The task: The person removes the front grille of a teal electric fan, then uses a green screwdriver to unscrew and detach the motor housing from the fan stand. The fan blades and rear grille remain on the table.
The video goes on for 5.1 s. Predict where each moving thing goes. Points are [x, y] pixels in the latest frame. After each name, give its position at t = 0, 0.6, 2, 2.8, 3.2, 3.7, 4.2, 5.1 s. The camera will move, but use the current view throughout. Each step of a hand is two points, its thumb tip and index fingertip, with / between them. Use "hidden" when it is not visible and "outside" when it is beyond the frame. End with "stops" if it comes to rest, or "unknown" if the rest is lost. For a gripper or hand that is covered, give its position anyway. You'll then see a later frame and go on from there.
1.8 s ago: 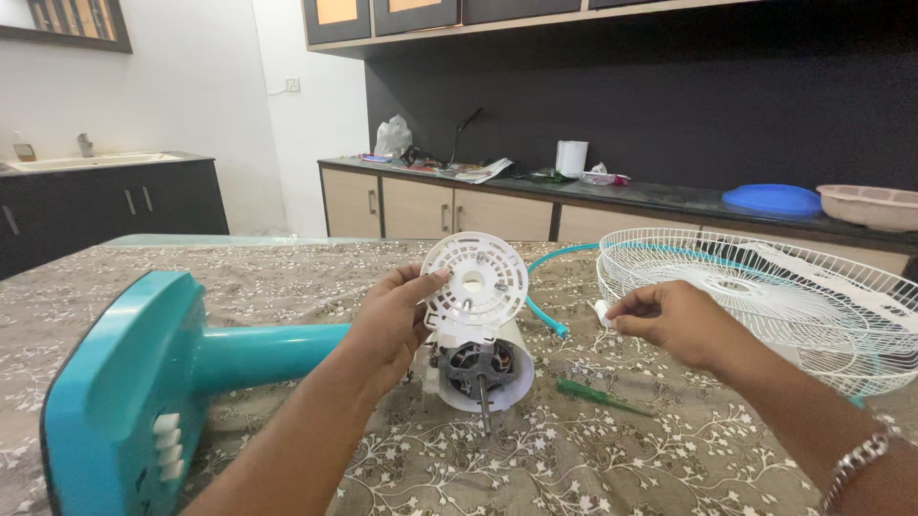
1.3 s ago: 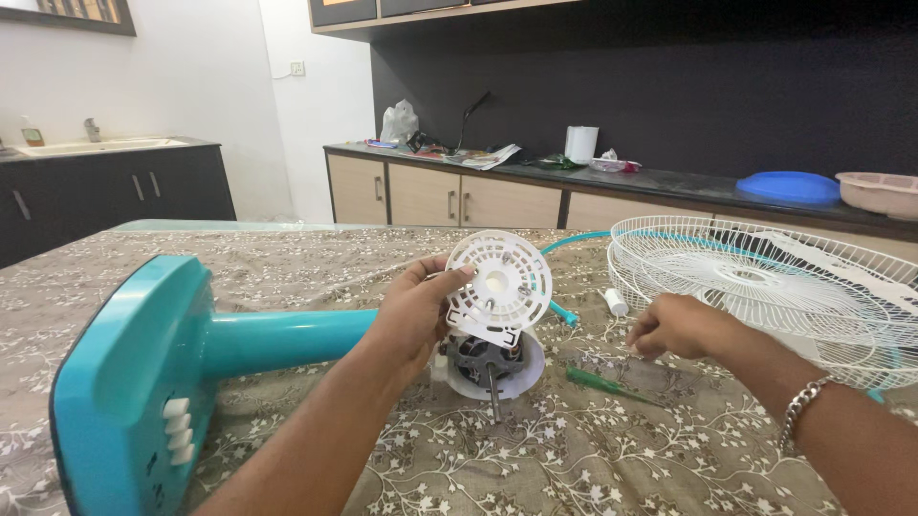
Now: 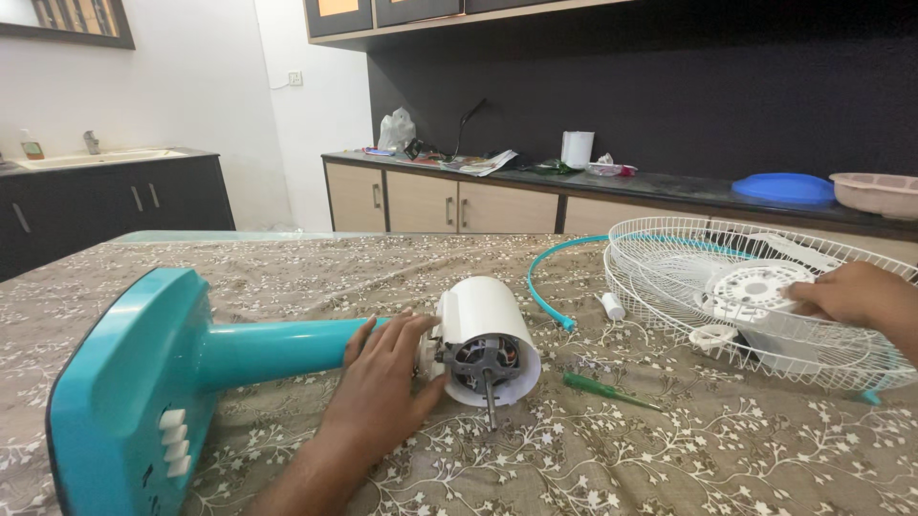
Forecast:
teal fan stand with motor: [211, 367] [211, 367] [178, 332] [222, 287] [234, 285] [239, 283] [230, 281] [196, 264]
white plastic motor housing: [486, 330] [486, 330] [477, 318] [465, 355] [457, 374] [460, 395] [441, 410] [499, 358]
left hand: [442, 378]/[428, 319] [405, 372]/[389, 378] [304, 270]/[340, 292] [320, 245]/[353, 263] [327, 255]/[359, 276] [332, 260]/[359, 284] [324, 269]/[355, 293] [284, 250]/[324, 260]
right hand: [784, 294]/[805, 308] [610, 282]/[626, 280] [557, 306]/[518, 328] [516, 401]/[504, 306] [520, 433]/[474, 318] [516, 457]/[477, 314] [505, 460]/[458, 338] [556, 395]/[501, 284]

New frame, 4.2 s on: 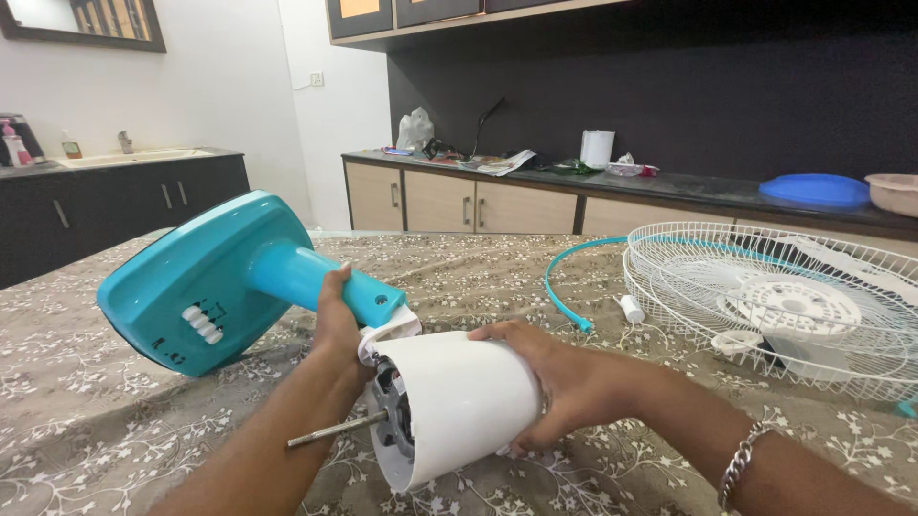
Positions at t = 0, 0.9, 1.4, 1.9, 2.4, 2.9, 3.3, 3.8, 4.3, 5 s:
teal fan stand with motor: [258, 275] [226, 259] [205, 300] [252, 299] [271, 314] [276, 310] [278, 313] [280, 312] [268, 313] [261, 318]
white plastic motor housing: [462, 404] [521, 354] [644, 214] [759, 208] [710, 256] stops
green screwdriver: [631, 395] [631, 395] [631, 395] [631, 395] [631, 395] [631, 395] [631, 395] [613, 377] [620, 344] [610, 356]
left hand: [346, 266]/[375, 290] [308, 246]/[346, 257] [318, 272]/[352, 277] [360, 276]/[384, 287] [384, 307]/[396, 325] [412, 356]/[427, 366] [438, 330]/[454, 360] [455, 327]/[461, 357] [452, 311]/[461, 342] [456, 325]/[469, 350]
right hand: [523, 457]/[476, 336] [575, 395]/[520, 283] [671, 267]/[682, 172] [768, 230]/[812, 222] [703, 280]/[754, 229] [635, 283]/[648, 278] [559, 394]/[570, 375] [594, 385]/[611, 381] [600, 339]/[584, 363] [573, 359]/[567, 367]

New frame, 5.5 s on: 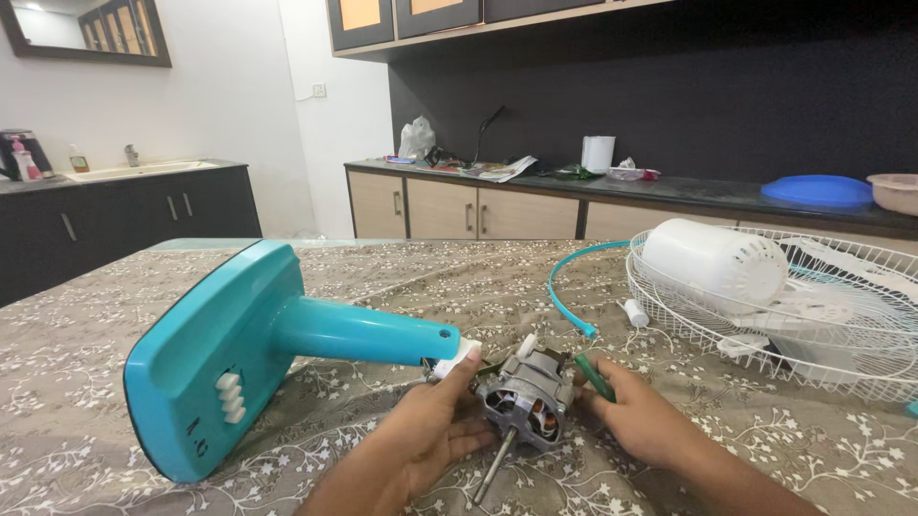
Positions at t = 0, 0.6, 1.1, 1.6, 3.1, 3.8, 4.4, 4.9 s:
teal fan stand with motor: [280, 335] [288, 336] [281, 313] [280, 310] [278, 314] stops
green screwdriver: [597, 381] [619, 295] [501, 278] [477, 302] [445, 291] [445, 293] stops
left hand: [472, 354]/[481, 391] [383, 320]/[407, 343] [411, 310]/[426, 313] [430, 323]/[435, 313] [418, 322]/[426, 316] [419, 322]/[430, 314] [419, 324]/[422, 315] [416, 326]/[422, 316]
right hand: [582, 393]/[577, 375] [614, 290]/[598, 312] [509, 276]/[505, 279] [494, 313]/[496, 305] [453, 298]/[448, 265] [461, 298]/[458, 303] [484, 256]/[464, 261] [465, 305]/[457, 275]

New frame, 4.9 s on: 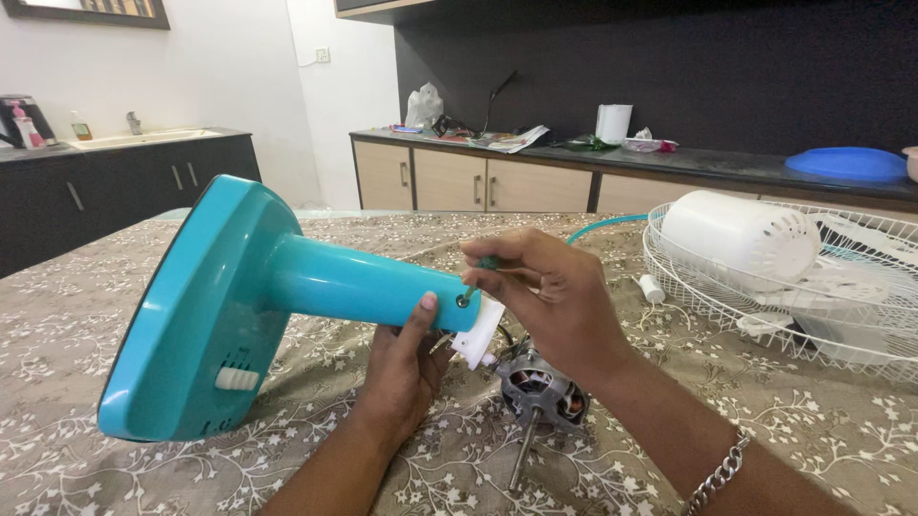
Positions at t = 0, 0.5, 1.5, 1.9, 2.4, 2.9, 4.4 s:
right hand: [478, 279]/[470, 246] [477, 276]/[468, 224] [465, 294]/[457, 254] [463, 297]/[460, 266] [471, 286]/[459, 243] [476, 291]/[458, 249] [485, 295]/[473, 257]

